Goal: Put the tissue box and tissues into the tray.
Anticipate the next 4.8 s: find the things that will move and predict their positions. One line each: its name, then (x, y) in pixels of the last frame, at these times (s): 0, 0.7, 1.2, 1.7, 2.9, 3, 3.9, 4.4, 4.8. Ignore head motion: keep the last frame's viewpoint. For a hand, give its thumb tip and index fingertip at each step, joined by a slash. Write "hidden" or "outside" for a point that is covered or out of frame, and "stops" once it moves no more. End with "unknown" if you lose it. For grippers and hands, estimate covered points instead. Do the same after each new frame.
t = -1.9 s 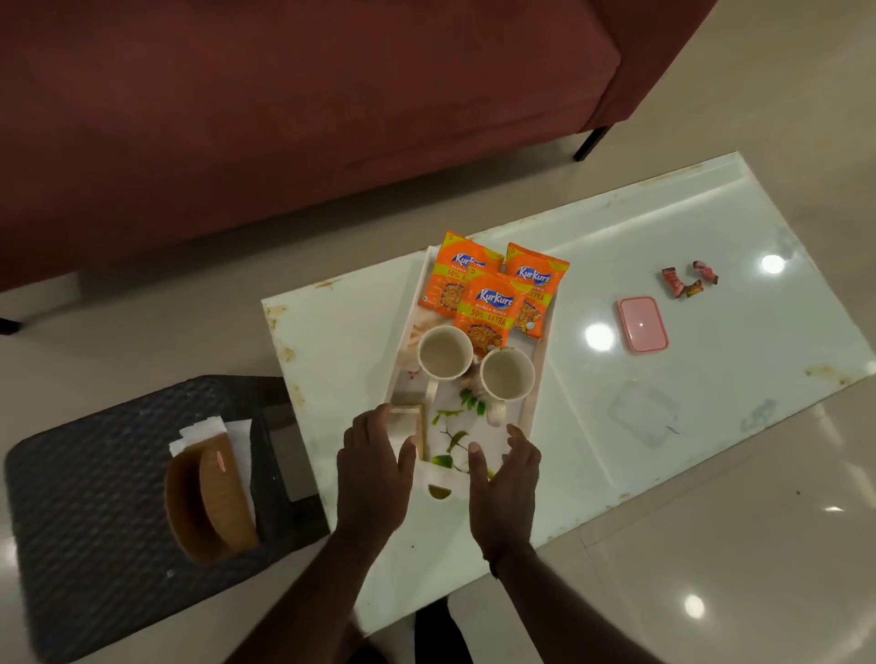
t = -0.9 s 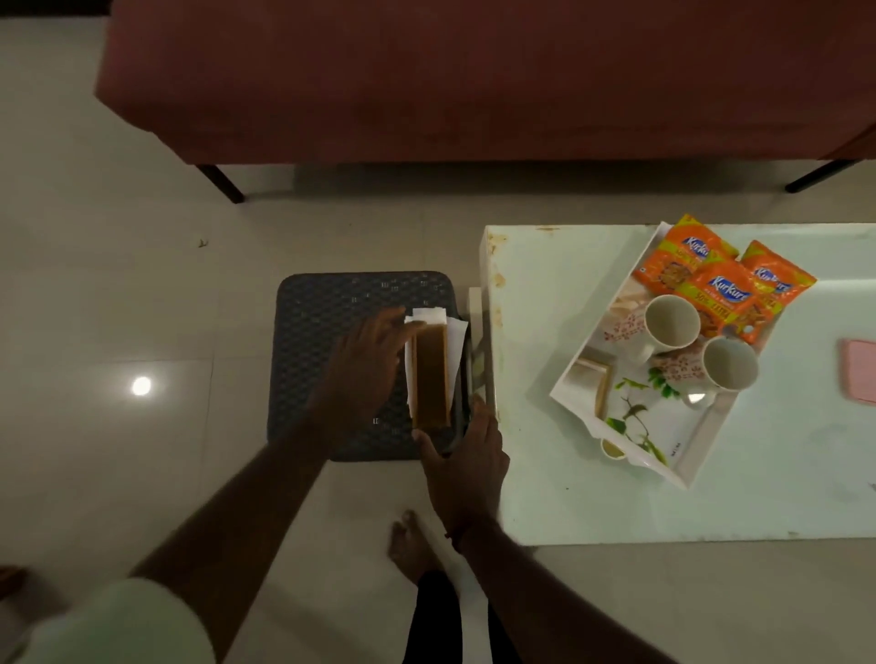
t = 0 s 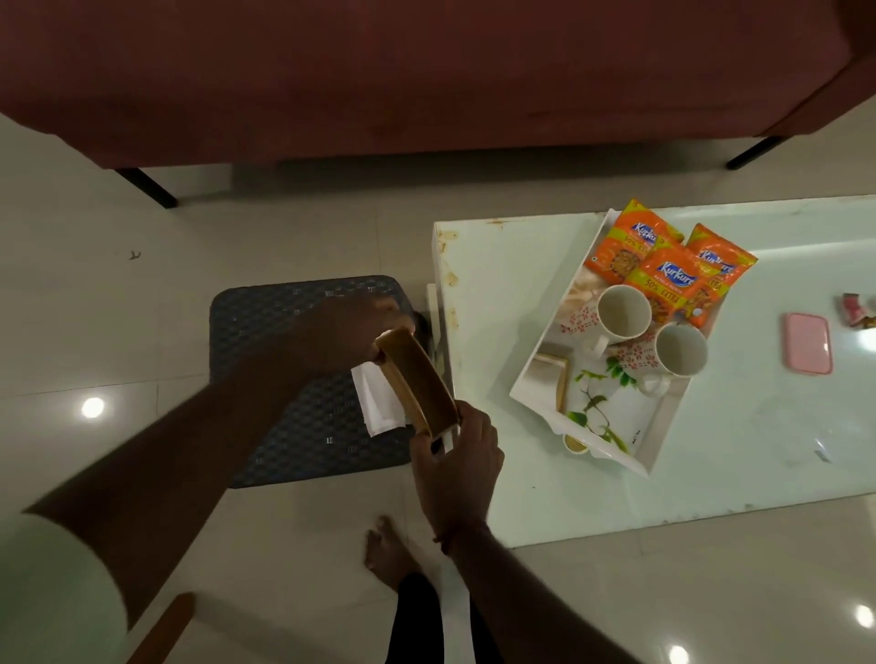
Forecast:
brown wooden tissue holder: (416, 382) (579, 398) (591, 409) stops
white paper tissues: (379, 397) (379, 397) (379, 397) (379, 397) (396, 372) (405, 373) (613, 427) (631, 407) (609, 402)
left hand: (393, 350)/(408, 330) (562, 391)/(568, 355) (567, 397)/(575, 368) (520, 375)/(525, 342) (395, 353)/(377, 350) (407, 354)/(390, 349) (574, 406)/(599, 405) (604, 395)/(598, 374) (564, 387)/(580, 382)
right hand: (421, 429)/(449, 406) (605, 438)/(632, 407) (625, 441)/(643, 415) (597, 451)/(618, 423) (406, 393)/(412, 408) (420, 394)/(425, 400) (661, 437)/(648, 444) (670, 435)/(676, 426) (643, 431)/(646, 419)

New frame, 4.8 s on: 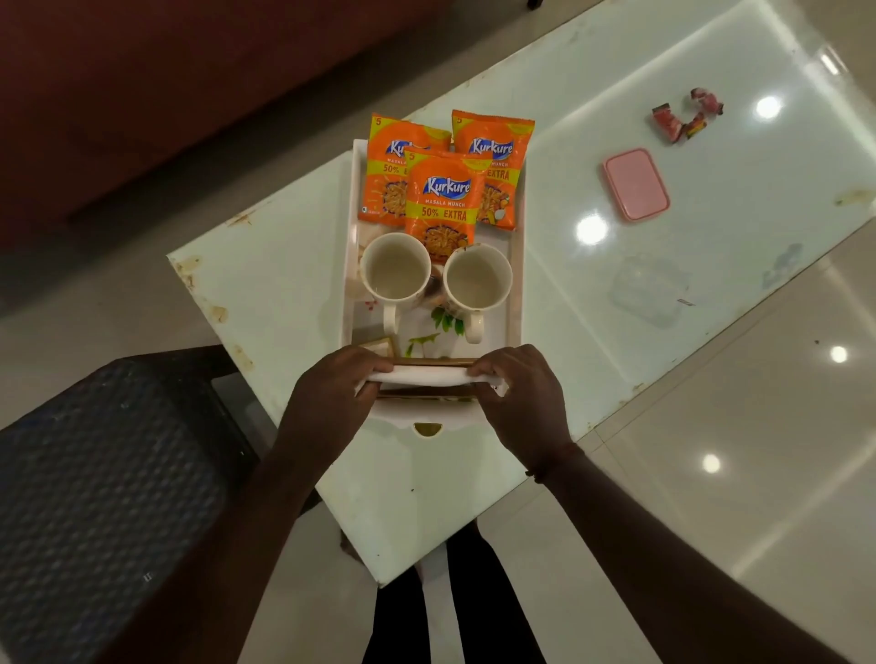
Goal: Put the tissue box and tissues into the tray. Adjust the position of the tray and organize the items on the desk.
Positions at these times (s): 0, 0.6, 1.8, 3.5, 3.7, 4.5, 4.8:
white paper tissues: (430, 375) (428, 379) (363, 316) stops
left hand: (372, 385)/(385, 372) (356, 389)/(382, 373) (466, 465)/(402, 372) unknown
right hand: (478, 387)/(473, 375) (504, 396)/(477, 380) (575, 446)/(642, 339) (468, 98)/(470, 115) (451, 126)/(452, 144) (519, 154)/(514, 177) (560, 179)/(545, 199)

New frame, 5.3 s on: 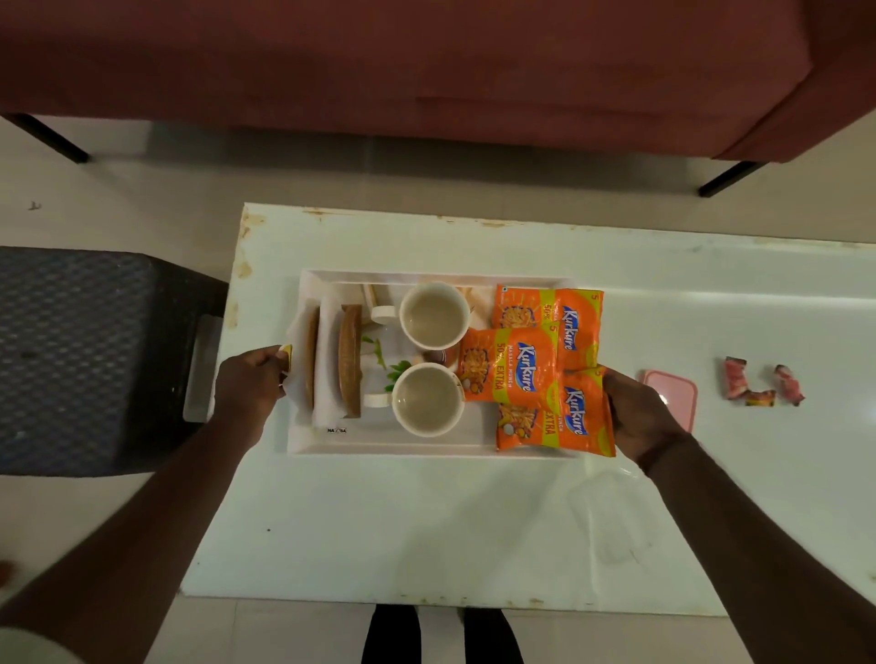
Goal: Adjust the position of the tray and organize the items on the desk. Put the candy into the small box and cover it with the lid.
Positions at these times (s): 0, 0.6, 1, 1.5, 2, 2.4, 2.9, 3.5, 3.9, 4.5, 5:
red wrapped candies: (760, 385) (760, 385) (760, 385) (760, 385) (760, 385) (760, 385) (722, 368) (762, 393) (694, 511) (684, 529) (681, 521)
small clear plastic box: (615, 515) (615, 515) (615, 515) (615, 515) (615, 515) (615, 515) (615, 515) (648, 518) (637, 514) (643, 521) (647, 514)
left hand: (285, 352)/(285, 350) (317, 385)/(293, 357) (428, 456)/(377, 387) (493, 500)/(455, 414) (660, 506)/(610, 423) (746, 588)/(659, 487) (698, 597)/(631, 489) (724, 577)/(648, 474) (718, 572)/(645, 470) (723, 557)/(644, 477) (715, 573)/(644, 474)
right hand: (587, 361)/(566, 370) (628, 390)/(636, 373) (595, 456)/(648, 396) (645, 499)/(716, 428) (784, 497)/(857, 429) (785, 458)/(840, 393) (726, 395)/(725, 361) (760, 379)/(771, 419) (744, 487)/(703, 518) (741, 510)/(684, 497) (644, 431)/(673, 380)

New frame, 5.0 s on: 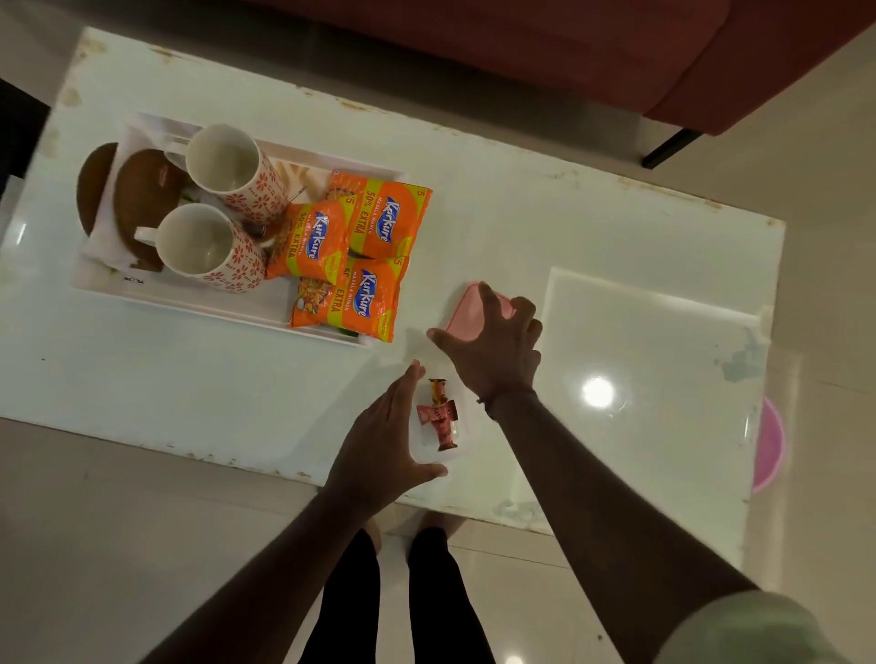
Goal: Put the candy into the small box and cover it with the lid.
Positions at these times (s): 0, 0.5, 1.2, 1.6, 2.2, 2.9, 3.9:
pink plastic lid: (474, 315) (487, 310) (443, 413) (437, 416) stops
left hand: (458, 465)/(422, 367) (457, 466)/(425, 363) (416, 411)/(411, 399) (410, 412)/(406, 406) (411, 415)/(409, 416) (418, 449)/(414, 454) (409, 394)/(398, 392)
right hand: (432, 327)/(484, 290) (466, 335)/(489, 300) (471, 395)/(471, 388) (468, 398)/(465, 390) (466, 398)/(463, 397) (457, 438)/(462, 443) (460, 397)/(469, 393)

